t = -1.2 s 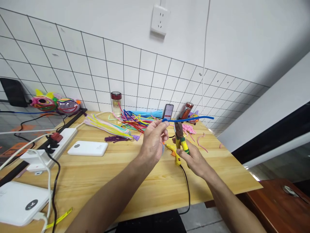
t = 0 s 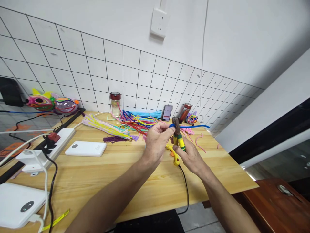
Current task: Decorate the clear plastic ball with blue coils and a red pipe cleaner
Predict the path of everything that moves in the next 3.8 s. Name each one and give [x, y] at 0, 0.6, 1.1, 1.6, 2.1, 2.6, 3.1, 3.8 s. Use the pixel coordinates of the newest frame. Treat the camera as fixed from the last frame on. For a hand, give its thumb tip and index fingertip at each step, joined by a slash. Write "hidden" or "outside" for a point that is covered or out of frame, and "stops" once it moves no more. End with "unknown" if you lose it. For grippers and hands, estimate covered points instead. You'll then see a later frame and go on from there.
yellow and green pliers: [179, 138] [180, 138] [182, 138] [179, 139] [205, 143] [215, 148] [221, 148] [221, 148]
right hand: [174, 145]/[171, 140] [175, 145]/[174, 145] [175, 142]/[175, 143] [175, 144]/[172, 142] [202, 147]/[202, 143] [211, 148]/[217, 150] [178, 131]/[175, 127] [180, 129]/[178, 129]

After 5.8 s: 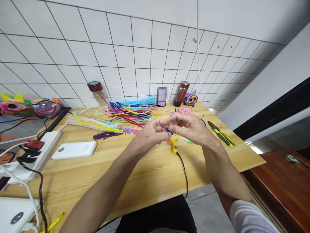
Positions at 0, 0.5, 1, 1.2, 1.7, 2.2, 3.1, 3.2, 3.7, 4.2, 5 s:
blue pipe cleaner coil: [169, 130] [166, 119] [159, 112] [161, 113] [159, 112] [160, 113] [156, 112] [153, 111] [151, 109] [153, 110] [154, 110]
small black thread snips: [184, 131] [184, 131] [184, 131] [184, 131] [184, 131] [184, 131] [180, 114] [173, 113] [166, 112] [167, 113] [167, 114]
left hand: [173, 136]/[167, 128] [169, 122]/[164, 121] [164, 110]/[158, 119] [166, 112]/[161, 121] [165, 112]/[158, 121] [165, 114]/[159, 121] [161, 110]/[156, 120] [159, 109]/[153, 119] [155, 106]/[151, 117] [157, 107]/[152, 118] [158, 108]/[154, 120]
right hand: [166, 127]/[164, 125] [164, 115]/[165, 113] [161, 118]/[165, 116] [160, 118]/[166, 117] [166, 116]/[168, 111] [191, 136]/[189, 131] [184, 116]/[177, 116] [176, 117]/[168, 113] [165, 115]/[157, 109] [165, 116]/[158, 112] [166, 117]/[159, 114]

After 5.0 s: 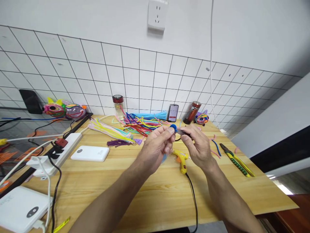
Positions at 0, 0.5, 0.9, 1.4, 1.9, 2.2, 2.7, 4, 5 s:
blue pipe cleaner coil: [173, 128] [175, 130] [178, 132] [179, 135] [181, 138] [181, 137] [184, 137] [175, 132] [174, 132]
small black thread snips: [183, 132] [183, 134] [181, 137] [182, 139] [194, 135] [197, 139] [193, 142] [180, 136] [184, 131]
left hand: [179, 127]/[171, 136] [181, 129]/[172, 138] [183, 131]/[174, 139] [181, 133]/[174, 141] [186, 139]/[177, 146] [187, 137]/[177, 143] [189, 137]/[179, 144] [178, 130]/[170, 138] [178, 131]/[168, 139]
right hand: [182, 135]/[175, 131] [183, 136]/[177, 135] [185, 137]/[177, 140] [187, 138]/[178, 143] [193, 138]/[190, 137] [195, 140]/[191, 138] [192, 145]/[187, 138] [182, 135]/[175, 137] [184, 133]/[179, 133]

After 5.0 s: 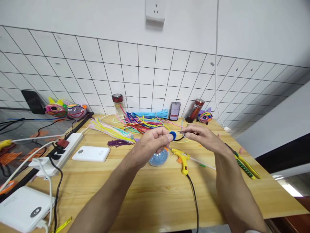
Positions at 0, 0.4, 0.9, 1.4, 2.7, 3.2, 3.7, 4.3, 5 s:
blue pipe cleaner coil: [173, 135] [174, 138] [175, 137] [177, 140] [177, 135] [177, 137] [178, 139] [178, 136] [174, 142]
small black thread snips: [185, 133] [191, 147] hidden hidden hidden hidden hidden hidden [196, 147]
left hand: [177, 135]/[167, 143] [179, 139]/[168, 144] [178, 137]/[169, 143] [178, 137]/[171, 143] [183, 139]/[175, 137] [186, 143]/[177, 142] [185, 141]/[175, 142] [184, 142]/[179, 143] [180, 145]/[172, 146]
right hand: [184, 134]/[180, 134] [190, 143]/[188, 140] [173, 141]/[171, 134] [175, 141]/[173, 137] [177, 136]/[180, 137] [179, 136]/[180, 139] [178, 139]/[179, 141] [179, 135]/[180, 138] [179, 160]/[185, 164]

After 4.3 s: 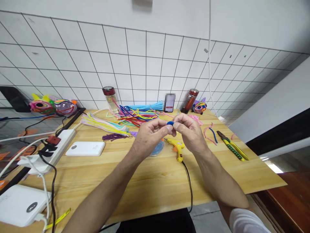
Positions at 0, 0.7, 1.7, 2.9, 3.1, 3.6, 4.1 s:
blue pipe cleaner coil: [170, 124] [166, 130] [141, 159] [146, 168] [147, 169] [146, 168] [146, 166]
yellow hot glue gun: [177, 147] [177, 147] [168, 150] [177, 162] [175, 161] [170, 161] [169, 161]
left hand: [176, 129]/[172, 131] [172, 132]/[164, 134] [142, 159]/[140, 164] [145, 173]/[144, 167] [144, 170]/[148, 167] [144, 170]/[146, 166] [144, 168]/[142, 167]
right hand: [171, 123]/[173, 126] [175, 149]/[181, 152] [168, 156]/[166, 159] [175, 168]/[179, 177] [174, 169]/[178, 177] [167, 169]/[168, 169] [167, 167]/[168, 169]

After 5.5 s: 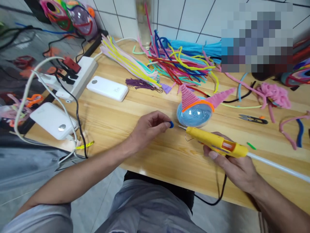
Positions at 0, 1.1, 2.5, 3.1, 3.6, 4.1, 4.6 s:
yellow hot glue gun: [219, 144] [209, 140] [206, 139] [209, 140] stops
left hand: [172, 125]/[170, 124] [176, 126]/[167, 123] [179, 130]/[169, 127] stops
right hand: [206, 150]/[204, 151] [204, 149]/[192, 142] [201, 149]/[191, 142] [204, 150]/[192, 143] [203, 151]/[192, 146] stops

